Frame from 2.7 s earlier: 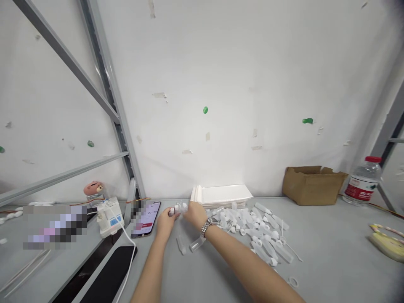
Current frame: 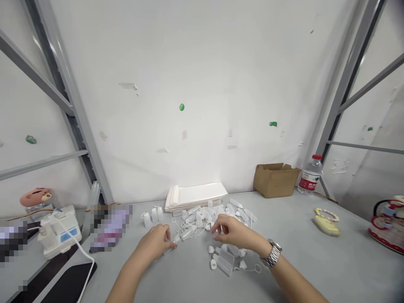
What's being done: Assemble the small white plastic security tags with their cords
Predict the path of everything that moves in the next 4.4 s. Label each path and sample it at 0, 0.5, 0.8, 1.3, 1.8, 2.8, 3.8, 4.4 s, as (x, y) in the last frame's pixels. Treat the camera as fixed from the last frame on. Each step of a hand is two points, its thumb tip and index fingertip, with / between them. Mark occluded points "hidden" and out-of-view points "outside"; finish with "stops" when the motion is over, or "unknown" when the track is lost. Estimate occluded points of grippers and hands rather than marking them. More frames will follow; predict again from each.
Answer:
small translucent plastic tag body: (175, 241) (173, 234) (171, 224) (182, 221) (198, 228) (203, 231) (200, 224) (202, 229)
thin white cord loop: hidden hidden hidden (204, 221) (213, 217) (209, 220) (206, 219) (207, 225)
left hand: (174, 245)/(168, 241) (172, 235)/(168, 237) (172, 226)/(169, 226) (191, 219)/(186, 219) (204, 228)/(205, 225) (210, 234)/(204, 222) (203, 226)/(201, 216) (208, 233)/(204, 218)
right hand: (217, 237)/(213, 235) (213, 265)/(211, 253) (215, 225)/(210, 225) (208, 226)/(205, 229) (215, 210)/(216, 217) (212, 217)/(210, 216) (213, 219)/(207, 213) (207, 224)/(205, 224)

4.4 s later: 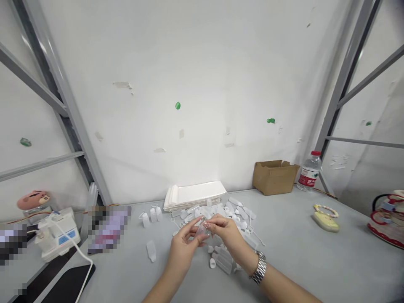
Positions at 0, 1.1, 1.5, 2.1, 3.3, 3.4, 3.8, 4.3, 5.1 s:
small translucent plastic tag body: (201, 228) (187, 220) (186, 219) (188, 220) (203, 232) (203, 233) stops
thin white cord loop: (205, 224) (192, 219) (192, 218) (193, 218) (209, 231) (210, 231) (211, 231) (211, 229) hidden
left hand: (207, 232)/(203, 217) (190, 217)/(187, 213) (190, 218)/(186, 214) (191, 217)/(187, 214) (206, 228)/(204, 224) (206, 228)/(206, 225) (206, 229)/(207, 225) (206, 227)/(204, 224) (205, 228)/(212, 226)
right hand: (206, 223)/(204, 224) (215, 223)/(206, 220) (211, 228)/(206, 229) (213, 227)/(211, 231) (213, 213)/(212, 215) (210, 217)/(210, 218) (209, 219)/(208, 221) (208, 221)/(206, 224) (208, 225)/(206, 224)

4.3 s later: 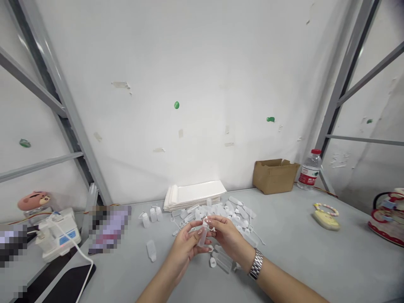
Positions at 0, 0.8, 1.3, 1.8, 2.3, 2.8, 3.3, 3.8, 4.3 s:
small translucent plastic tag body: (203, 235) (202, 236) (201, 230) (201, 231) (200, 232) (200, 231) (200, 232) (203, 234) (190, 223)
thin white cord loop: (210, 228) hidden hidden hidden hidden hidden hidden hidden (197, 220)
small white plastic cap: (206, 220) (207, 221) (207, 223) (208, 228) (207, 227) (207, 226) (206, 225) (209, 231) (192, 219)
left hand: (205, 226)/(204, 223) (205, 227)/(211, 226) (207, 231)/(206, 220) (204, 237)/(203, 221) (202, 235)/(204, 224) (203, 234)/(200, 221) (204, 234)/(201, 220) (204, 239)/(207, 225) (196, 221)/(195, 219)
right hand: (208, 221)/(206, 224) (207, 224)/(206, 223) (207, 224)/(208, 224) (211, 229)/(206, 228) (206, 222)/(213, 234) (207, 227)/(206, 225) (207, 224)/(207, 227) (206, 219)/(213, 234) (209, 223)/(203, 217)

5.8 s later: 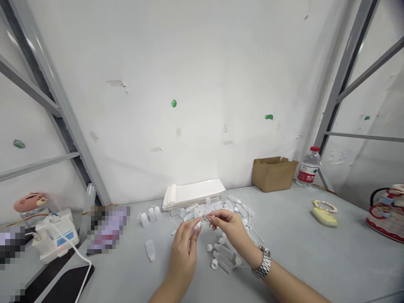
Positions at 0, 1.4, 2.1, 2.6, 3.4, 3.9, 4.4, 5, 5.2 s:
right hand: (209, 216)/(207, 218) (209, 217)/(208, 226) (209, 217)/(209, 227) (209, 218)/(209, 227) (210, 218)/(207, 223) (209, 218)/(206, 222) (208, 217)/(205, 224) (207, 218)/(208, 229) (207, 219)/(207, 229)

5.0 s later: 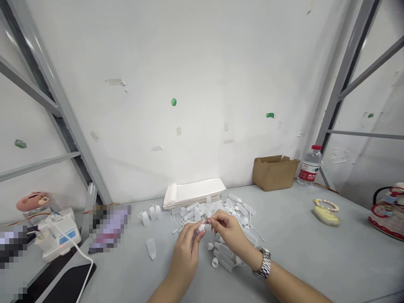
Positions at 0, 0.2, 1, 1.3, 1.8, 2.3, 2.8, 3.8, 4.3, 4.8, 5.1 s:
small translucent plastic tag body: (199, 231) (199, 231) (199, 230) (199, 229) (199, 230) (201, 231) (194, 228) (168, 214) (156, 215) (156, 218) (155, 218)
thin white cord loop: (206, 221) (206, 221) (206, 220) (206, 220) (206, 220) (206, 224) (203, 220) (176, 207) (165, 208) (162, 210) hidden
small white plastic cap: (202, 227) (202, 228) (202, 226) (203, 226) (202, 226) (204, 229) (198, 223) (172, 208) (161, 211) (159, 214) (157, 214)
left hand: (200, 233)/(204, 224) (200, 233)/(205, 224) (200, 232)/(205, 223) (201, 232)/(205, 224) (199, 232)/(204, 223) (200, 235)/(206, 225) (199, 225)/(201, 220) (173, 210)/(172, 204) (164, 210)/(160, 208) (163, 214)/(160, 213) (161, 214)/(159, 213)
right hand: (208, 217)/(209, 228) (208, 218)/(208, 228) (208, 218)/(209, 222) (208, 217)/(209, 224) (207, 217)/(209, 225) (207, 222)/(208, 228) (213, 213)/(207, 213) (213, 211)/(208, 210) (212, 212)/(207, 214) (210, 213)/(205, 216) (210, 214)/(205, 217)

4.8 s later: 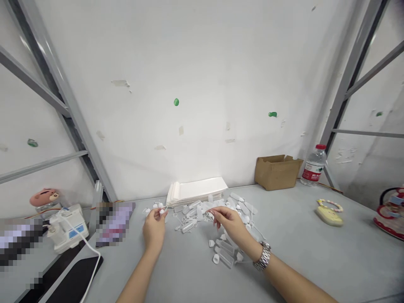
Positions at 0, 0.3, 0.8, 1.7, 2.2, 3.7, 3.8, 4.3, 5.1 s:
small translucent plastic tag body: hidden hidden (223, 245) (223, 245) (223, 245) (213, 220) (213, 220) (207, 217) (201, 229)
thin white cord loop: hidden hidden hidden hidden hidden (180, 223) (180, 219) (187, 212) (195, 218)
left hand: (166, 211)/(163, 210) (164, 211)/(162, 210) (164, 211)/(159, 211) (188, 216)/(185, 212) (219, 267)/(214, 247) (178, 221)/(178, 224) (179, 217)/(177, 221) (182, 211)/(183, 207) (196, 216)/(197, 220)
right hand: (212, 210)/(207, 213) (211, 211)/(206, 214) (210, 214)/(205, 219) (224, 238)/(225, 235) (230, 252)/(228, 241) (216, 225)/(220, 224) (216, 225)/(219, 224) (209, 222)/(209, 222) (202, 233)/(201, 233)

